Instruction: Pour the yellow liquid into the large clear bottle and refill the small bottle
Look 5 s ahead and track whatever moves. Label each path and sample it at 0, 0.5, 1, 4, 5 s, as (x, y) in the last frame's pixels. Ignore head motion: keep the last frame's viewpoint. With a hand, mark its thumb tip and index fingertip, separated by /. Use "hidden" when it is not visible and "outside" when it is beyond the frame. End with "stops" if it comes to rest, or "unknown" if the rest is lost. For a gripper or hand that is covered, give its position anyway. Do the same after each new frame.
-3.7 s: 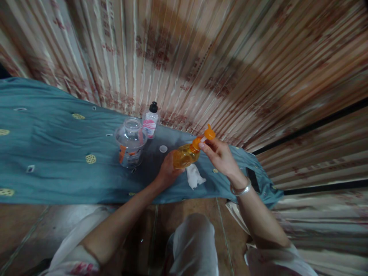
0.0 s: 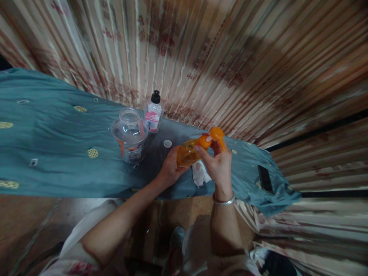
right hand: (195, 147)/(204, 136) (196, 148)/(204, 135) (195, 149)/(201, 139) (194, 146)/(197, 141) (198, 143)/(203, 141)

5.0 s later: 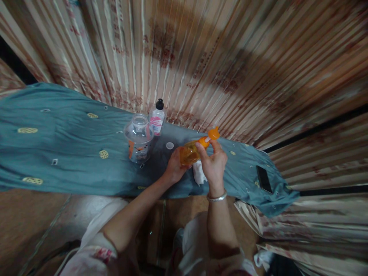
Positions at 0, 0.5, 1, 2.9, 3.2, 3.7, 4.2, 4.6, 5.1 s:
yellow liquid bottle with orange flip cap: (191, 152) (190, 152) (190, 152) (213, 136) (215, 128) (216, 130) (215, 132) stops
right hand: (197, 142)/(201, 141) (195, 145)/(198, 137) (192, 143)/(200, 139) (217, 126)/(219, 119) (219, 123)/(221, 119) (221, 124)/(223, 119) unknown

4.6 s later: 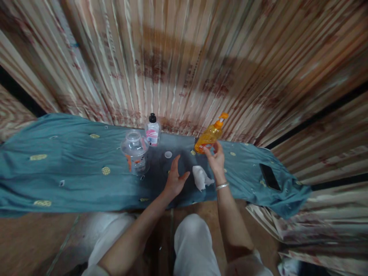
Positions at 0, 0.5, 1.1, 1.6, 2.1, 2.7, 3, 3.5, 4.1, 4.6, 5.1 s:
small clear bottle with pink label and black cap: (152, 132) (152, 132) (160, 131) (172, 158) (167, 160) (172, 165) (169, 167) stops
left hand: (188, 172)/(181, 156) (171, 172)/(164, 155) (167, 174)/(161, 156) (176, 178)/(160, 156) (174, 173)/(162, 155) (174, 178)/(164, 158) (172, 181)/(164, 162) (174, 184)/(165, 163) (172, 182)/(162, 162) stops
right hand: (204, 147)/(212, 142) (155, 144)/(164, 132) (155, 137)/(161, 134) (165, 164)/(175, 161) (169, 167)/(173, 158) (169, 156)/(173, 151) (168, 156)/(169, 153) (168, 159)/(169, 155) (168, 159)/(172, 150) (168, 159)/(174, 152) (168, 159)/(175, 153)

